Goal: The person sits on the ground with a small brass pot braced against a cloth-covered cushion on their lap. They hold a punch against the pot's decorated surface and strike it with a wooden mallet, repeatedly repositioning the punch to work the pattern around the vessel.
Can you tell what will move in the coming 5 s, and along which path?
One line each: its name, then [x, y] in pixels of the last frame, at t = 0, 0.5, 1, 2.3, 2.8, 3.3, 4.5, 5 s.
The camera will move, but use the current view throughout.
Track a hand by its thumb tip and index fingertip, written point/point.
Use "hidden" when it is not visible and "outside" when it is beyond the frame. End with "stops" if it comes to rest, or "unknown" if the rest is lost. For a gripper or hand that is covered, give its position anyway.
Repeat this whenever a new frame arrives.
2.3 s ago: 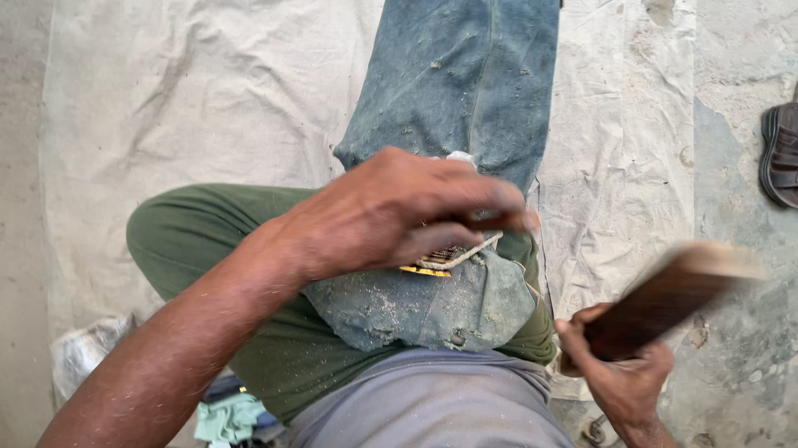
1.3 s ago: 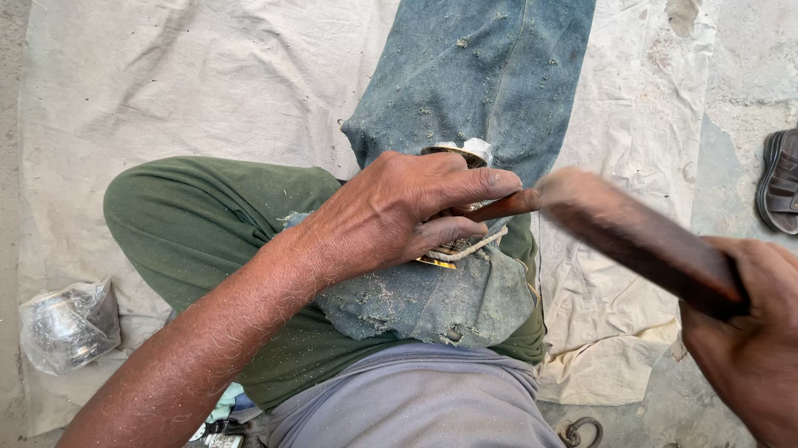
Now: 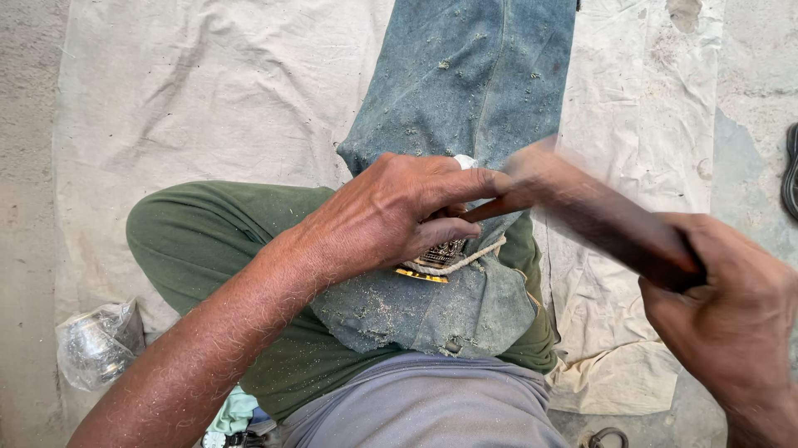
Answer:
dark wooden mallet: [607, 220] [600, 187] [561, 172] [663, 171] [641, 199] [746, 114] [676, 139] [759, 115]
slim brown punch: [493, 208] [491, 200] [487, 197] [484, 191] [476, 198] [476, 170] [470, 167] [479, 172]
left hand: [478, 241]/[515, 185] [475, 236]/[502, 170] [476, 232]/[500, 166] [466, 226]/[489, 160] [468, 226]/[488, 165] [466, 215]/[487, 151] [467, 217]/[483, 152] [469, 215]/[492, 150]
right hand: [644, 265]/[647, 229] [640, 247]/[649, 220] [631, 231]/[631, 199] [665, 242]/[671, 210] [681, 251]/[685, 223] [660, 209]/[688, 170] [704, 218]/[715, 184] [713, 216]/[714, 188]

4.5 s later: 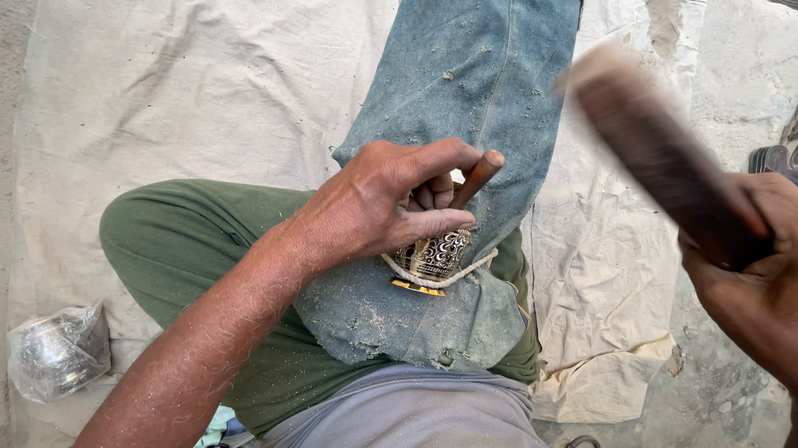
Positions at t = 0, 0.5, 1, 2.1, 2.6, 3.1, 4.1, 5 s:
dark wooden mallet: [667, 162] [737, 143] [635, 198] [665, 186] [754, 159] [651, 209] [518, 332] [518, 332]
slim brown punch: [475, 180] [484, 186] [485, 187] [487, 194] [477, 201] [487, 220] [383, 203] [221, 247]
left hand: [469, 231]/[489, 166] [472, 229]/[499, 165] [473, 227]/[505, 160] [465, 225]/[508, 170] [469, 241]/[499, 177] [467, 252]/[506, 197] [389, 236]/[396, 187] [228, 264]/[209, 238]
right hand: [690, 238]/[702, 207] [693, 236]/[694, 209] [683, 237]/[685, 214] [677, 244]/[694, 217] [666, 256]/[687, 227] [668, 254]/[685, 239] [515, 306]/[522, 281] [528, 381]/[540, 340]

